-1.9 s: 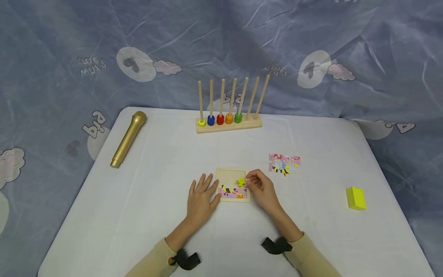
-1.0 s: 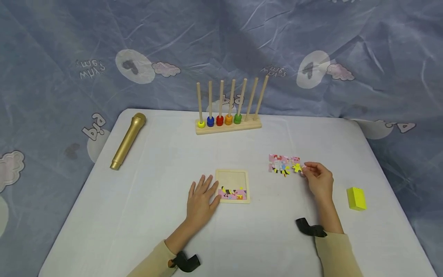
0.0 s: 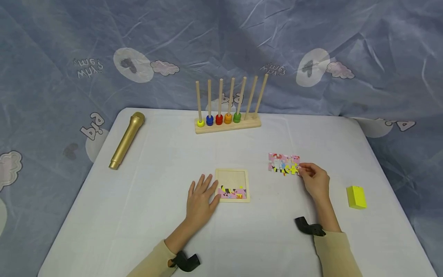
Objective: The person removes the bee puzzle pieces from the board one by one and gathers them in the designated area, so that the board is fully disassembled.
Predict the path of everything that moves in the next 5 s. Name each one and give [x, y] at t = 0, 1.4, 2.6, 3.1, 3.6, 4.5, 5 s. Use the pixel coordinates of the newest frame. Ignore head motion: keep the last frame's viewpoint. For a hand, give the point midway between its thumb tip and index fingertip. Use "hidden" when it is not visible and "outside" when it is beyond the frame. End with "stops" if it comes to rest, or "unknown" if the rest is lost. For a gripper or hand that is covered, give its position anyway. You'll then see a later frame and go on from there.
pink corner puzzle piece with bee tail: [221, 192] [221, 192] [222, 192] [222, 191] [222, 191] [227, 189] [272, 177]
right hand: [305, 167] [307, 165] [228, 191] [228, 194] [228, 194] [236, 188] [280, 177]

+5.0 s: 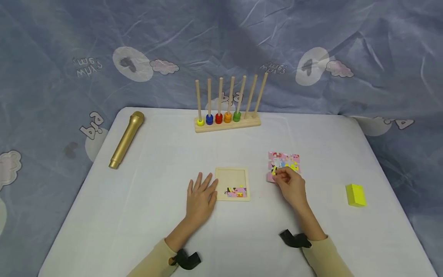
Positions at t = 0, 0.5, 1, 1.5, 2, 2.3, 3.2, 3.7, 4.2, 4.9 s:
pink edge puzzle piece with bee stripes: [231, 192] [231, 192] [231, 192] [231, 192] [231, 192] [231, 192] [232, 192] [231, 191] [231, 192] [264, 183]
right hand: [280, 176] [281, 175] [281, 175] [280, 174] [276, 173] [249, 181] [237, 193] [238, 193] [238, 192] [273, 180]

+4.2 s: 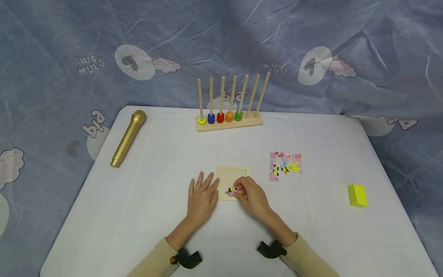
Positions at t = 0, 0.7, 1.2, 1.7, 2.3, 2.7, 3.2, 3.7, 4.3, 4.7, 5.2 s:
pink edge puzzle piece with bee stripes: [233, 192] [265, 182] [291, 175] [288, 177] stops
right hand: [240, 192] [275, 180] [301, 173] [297, 174] [296, 175] [296, 176] [295, 176] [280, 176] [249, 188] [249, 191] [249, 192]

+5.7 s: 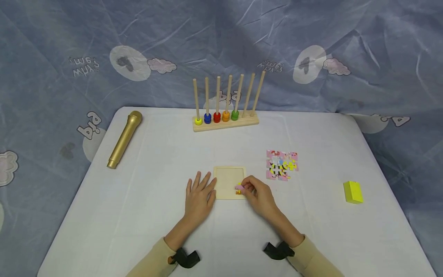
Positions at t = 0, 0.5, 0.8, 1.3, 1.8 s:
pink corner puzzle piece with orange mark: [240, 189] [280, 173] [299, 172] [295, 176] hidden
right hand: [247, 188] [288, 172] [309, 171] [305, 174] unknown

